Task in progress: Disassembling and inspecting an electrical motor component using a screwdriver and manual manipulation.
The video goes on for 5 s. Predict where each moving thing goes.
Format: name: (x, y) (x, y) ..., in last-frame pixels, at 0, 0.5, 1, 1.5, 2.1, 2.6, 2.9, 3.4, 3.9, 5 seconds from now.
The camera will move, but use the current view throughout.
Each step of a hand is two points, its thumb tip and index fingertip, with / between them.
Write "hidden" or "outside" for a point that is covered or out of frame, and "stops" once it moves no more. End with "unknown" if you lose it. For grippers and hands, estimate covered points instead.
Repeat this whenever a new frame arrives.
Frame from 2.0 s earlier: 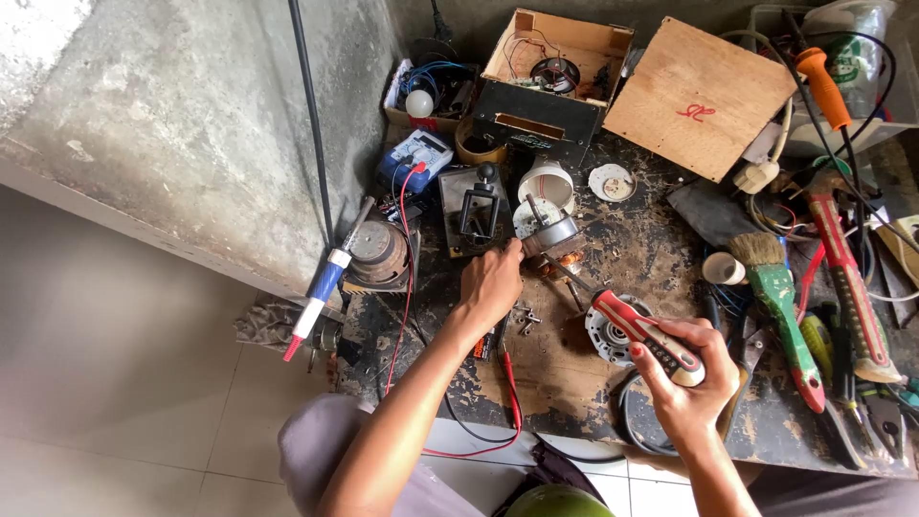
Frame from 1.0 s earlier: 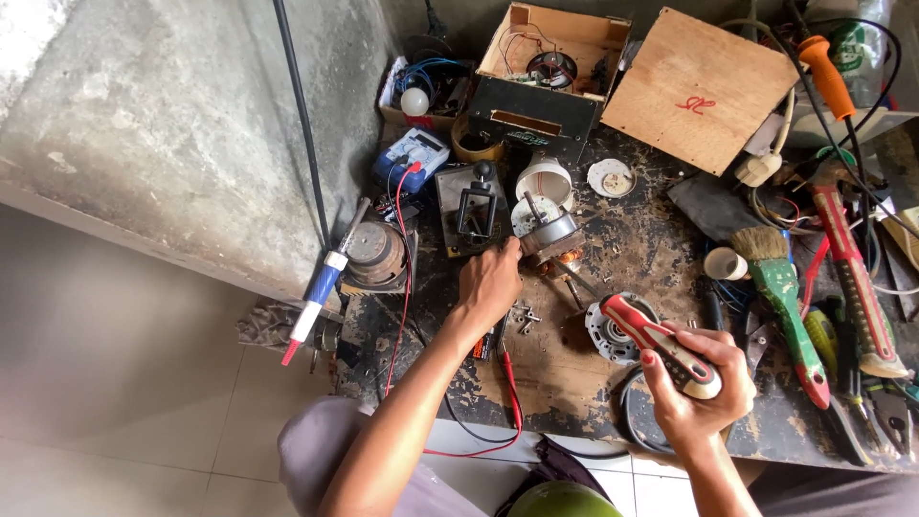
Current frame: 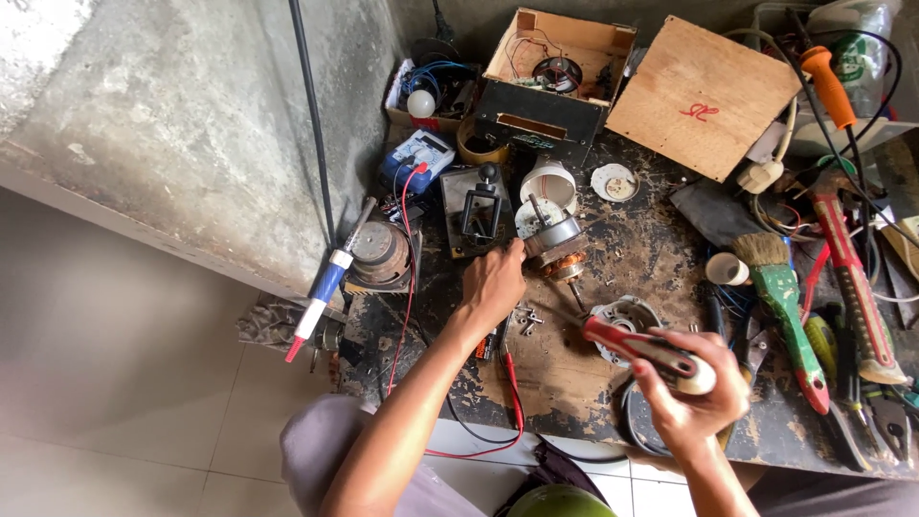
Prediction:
red-handled screwdriver: (635, 345) (636, 330) (656, 321) (661, 325) (661, 325) (657, 325) (651, 329) (641, 334) (655, 332) (641, 322)
right hand: (639, 359)/(672, 333) (640, 345)/(676, 327) (668, 335)/(709, 320) (672, 339)/(712, 325) (665, 340)/(717, 324) (657, 341)/(708, 328) (651, 347)/(701, 331) (643, 348)/(689, 332) (662, 349)/(712, 337) (646, 336)/(687, 321)

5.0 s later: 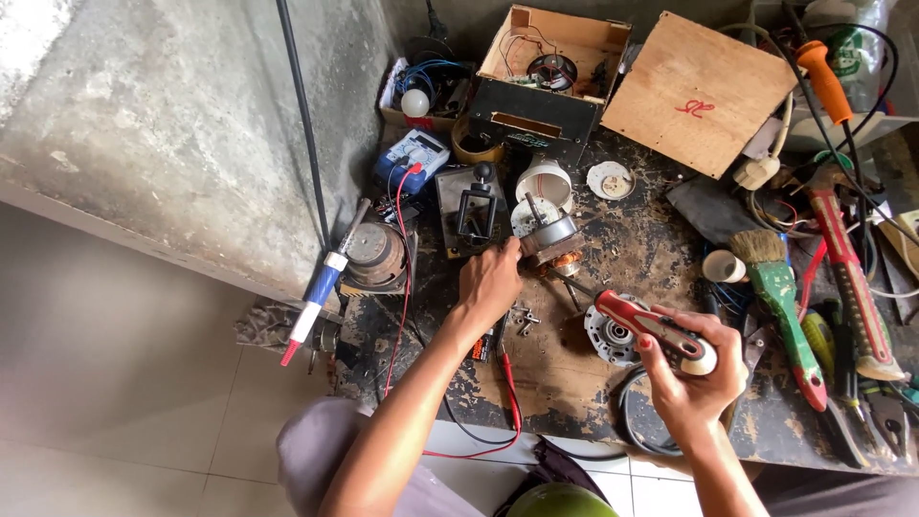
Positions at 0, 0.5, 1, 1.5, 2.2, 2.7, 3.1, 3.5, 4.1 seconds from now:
red-handled screwdriver: (638, 320) (657, 323) (652, 318) (648, 317) (666, 326) (664, 323) (649, 317) (644, 320) (667, 324)
right hand: (643, 335)/(683, 319) (659, 332)/(704, 317) (654, 334)/(703, 322) (649, 337)/(696, 324) (668, 340)/(723, 328) (660, 334)/(713, 322) (650, 338)/(693, 321) (642, 336)/(682, 315) (670, 343)/(725, 331)

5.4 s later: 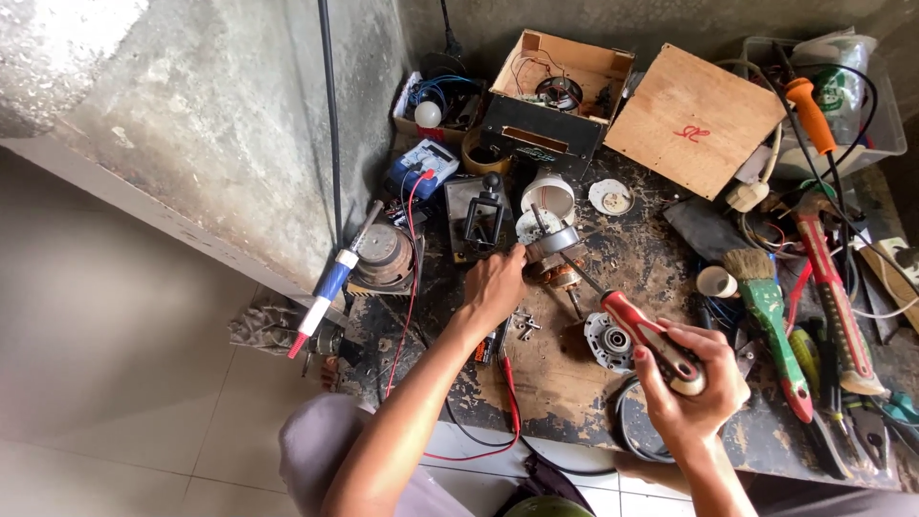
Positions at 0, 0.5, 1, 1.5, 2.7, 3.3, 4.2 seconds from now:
red-handled screwdriver: (636, 326) (633, 329) (636, 331) (648, 331) (628, 331) (632, 322) (640, 301)
left hand: (513, 273)/(523, 249) (511, 267)/(521, 245) (520, 254)/(522, 246) (512, 257)/(523, 239) (512, 262)/(522, 238) (513, 251)/(517, 257) (514, 249)/(514, 255)
right hand: (640, 346)/(678, 336) (639, 346)/(671, 334) (639, 349)/(671, 339) (653, 346)/(687, 336) (624, 352)/(654, 334) (635, 349)/(659, 326) (634, 340)/(659, 314)

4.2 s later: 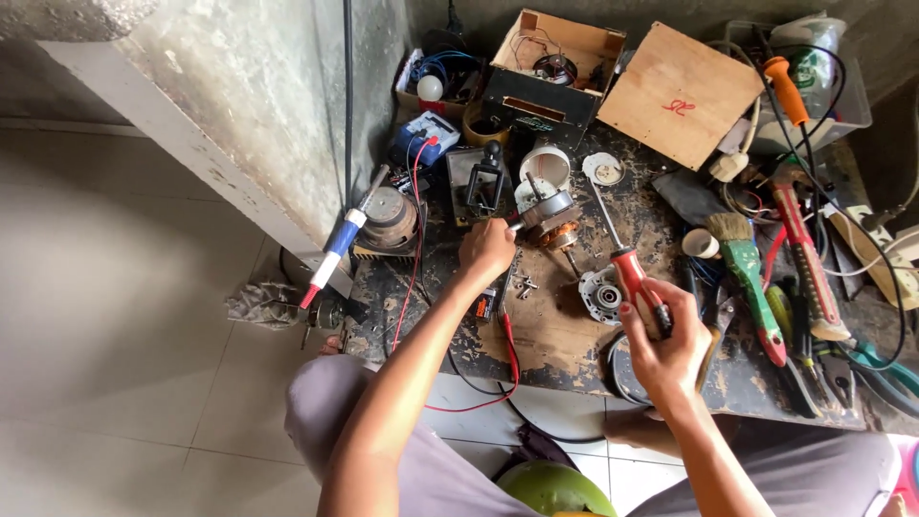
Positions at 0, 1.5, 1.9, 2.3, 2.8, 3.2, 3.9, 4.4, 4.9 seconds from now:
red-handled screwdriver: (629, 270) (594, 297) (593, 300) (599, 302) (632, 280) (630, 281) (629, 277) (610, 282) (596, 287)
right hand: (623, 306)/(646, 281) (591, 330)/(599, 304) (598, 327)/(603, 309) (601, 331)/(607, 307) (626, 310)/(645, 291) (626, 312)/(641, 291) (622, 310)/(638, 285) (613, 312)/(625, 290) (595, 321)/(605, 297)

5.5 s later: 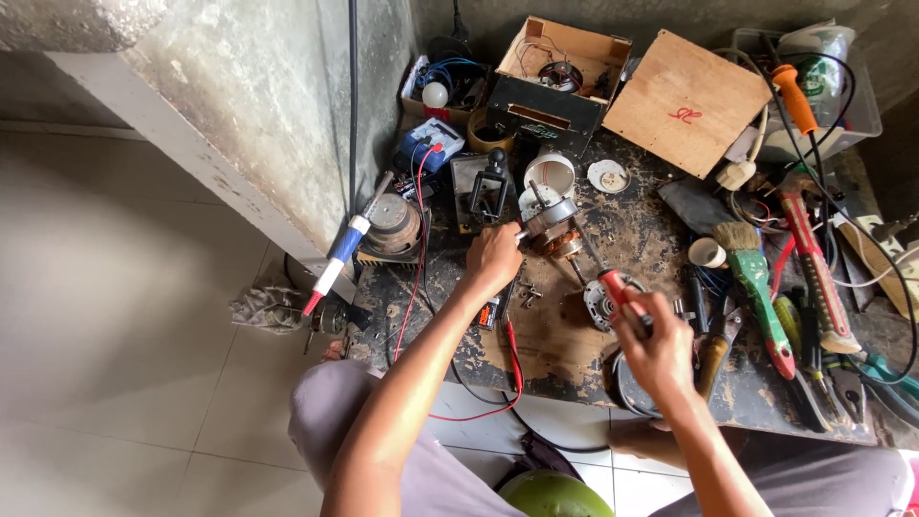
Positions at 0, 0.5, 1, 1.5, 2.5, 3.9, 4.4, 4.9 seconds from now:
right hand: (612, 316)/(620, 297) (624, 320)/(635, 301) (608, 334)/(623, 308) (605, 336)/(620, 308) (608, 335)/(622, 308) (601, 330)/(616, 300) (615, 318)/(629, 289) (612, 329)/(629, 303)

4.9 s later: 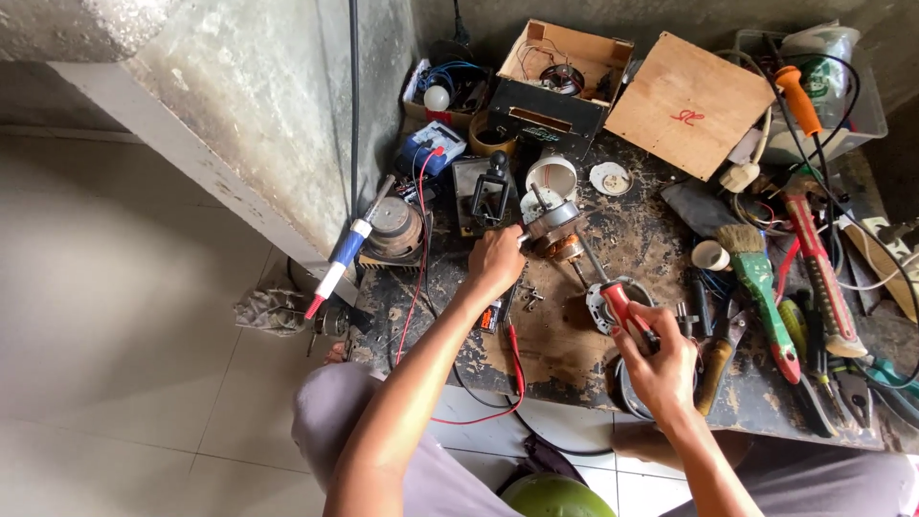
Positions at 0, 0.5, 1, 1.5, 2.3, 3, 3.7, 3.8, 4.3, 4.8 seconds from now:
right hand: (614, 331)/(632, 304) (603, 317)/(619, 291) (619, 323)/(640, 299) (610, 321)/(628, 295) (611, 330)/(629, 305) (609, 325)/(627, 299) (605, 331)/(621, 305) (609, 328)/(623, 304) (600, 327)/(619, 303) (608, 324)/(626, 299)

